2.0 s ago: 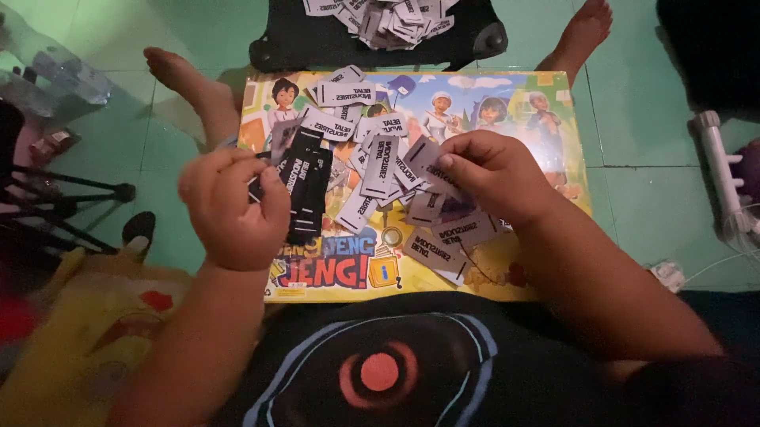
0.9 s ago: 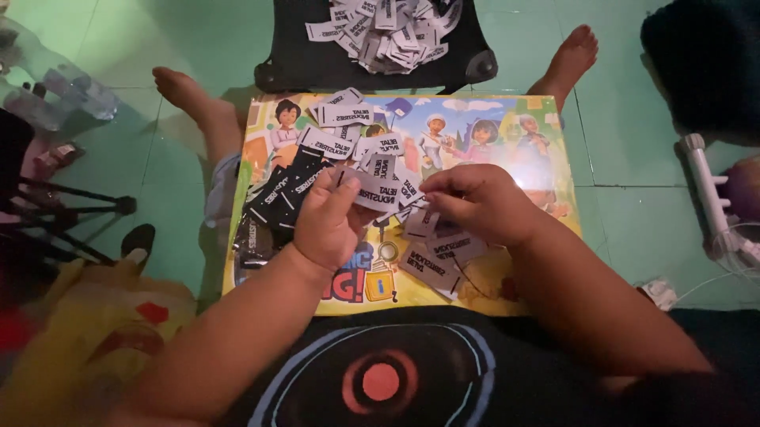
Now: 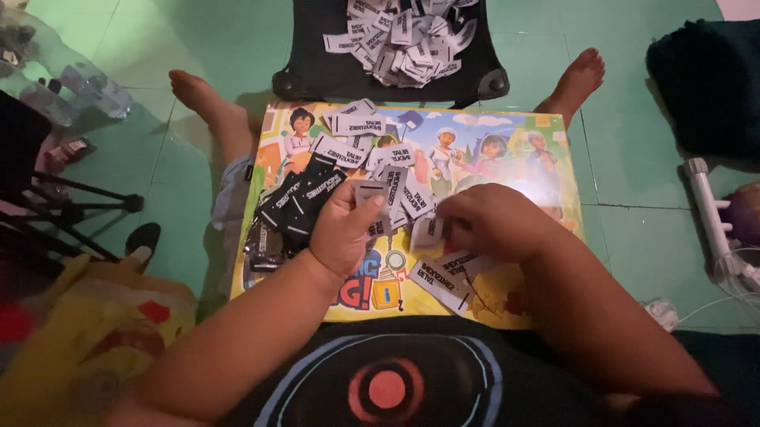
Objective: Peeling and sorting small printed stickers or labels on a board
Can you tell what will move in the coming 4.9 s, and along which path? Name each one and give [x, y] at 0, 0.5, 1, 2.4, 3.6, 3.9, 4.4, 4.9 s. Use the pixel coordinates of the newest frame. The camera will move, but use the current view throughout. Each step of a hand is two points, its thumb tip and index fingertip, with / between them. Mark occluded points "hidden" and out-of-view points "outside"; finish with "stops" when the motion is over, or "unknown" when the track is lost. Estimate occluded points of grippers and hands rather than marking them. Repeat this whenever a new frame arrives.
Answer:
grey printed label: [372, 202] [366, 202] [375, 203] [385, 207] [386, 212] [385, 211] [390, 217] [393, 216]
small blue thread snips: hidden [459, 226] [484, 178] [413, 213] [415, 218] [414, 217] [415, 216] [422, 214]
left hand: [381, 198]/[376, 192] [352, 184]/[359, 184] [379, 208]/[368, 181] [395, 206]/[382, 195] [401, 213]/[396, 203] stops
right hand: [449, 232]/[445, 225] [451, 248]/[455, 222] [486, 202]/[483, 186] [421, 227]/[408, 217] [418, 223]/[408, 231] [416, 223]/[407, 230] [418, 222]/[406, 225] [422, 219]/[412, 218]

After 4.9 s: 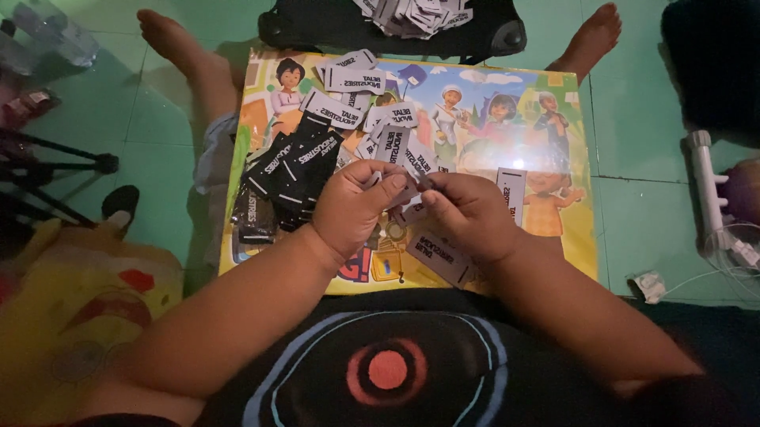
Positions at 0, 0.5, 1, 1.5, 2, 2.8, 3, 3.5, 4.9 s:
grey printed label: [397, 184] [396, 183] [407, 202] [415, 197] [421, 207] [429, 206] [429, 206] [429, 206] hidden
small blue thread snips: [426, 183] [444, 163] [439, 190] [454, 181] [462, 177] [469, 172] [461, 177] [428, 240] [424, 174]
grey printed label: [438, 255] [438, 255] [438, 255] [438, 255] [438, 255] [438, 255] [438, 255] [438, 255] [381, 195]
left hand: [402, 176]/[402, 171] [403, 176]/[403, 172] [413, 188]/[415, 179] [401, 172]/[382, 152] [418, 197]/[401, 174] [362, 168]/[337, 116] [352, 160]/[330, 124] [370, 175]/[385, 175] [400, 183]/[403, 182]
right hand: [427, 188]/[415, 186] [450, 175]/[429, 181] [427, 202]/[427, 199] [442, 205]/[442, 203] [439, 189]/[439, 180] [456, 177]/[455, 161] [447, 180]/[445, 167] [418, 250]/[432, 227] [453, 184]/[433, 176]

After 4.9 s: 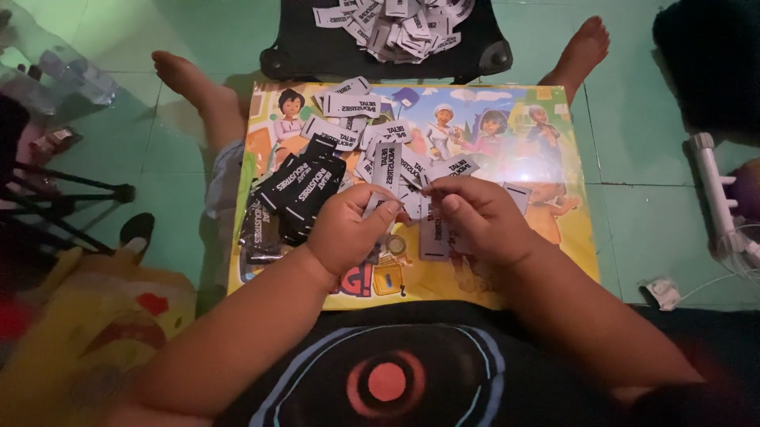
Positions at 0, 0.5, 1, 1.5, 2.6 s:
small blue thread snips: [419, 190] [414, 205] [420, 201] [416, 207] [413, 211]
right hand: [447, 197]/[428, 191] [421, 207]/[410, 197] [430, 204]/[416, 195] [426, 213]/[413, 200] [421, 216]/[411, 204]

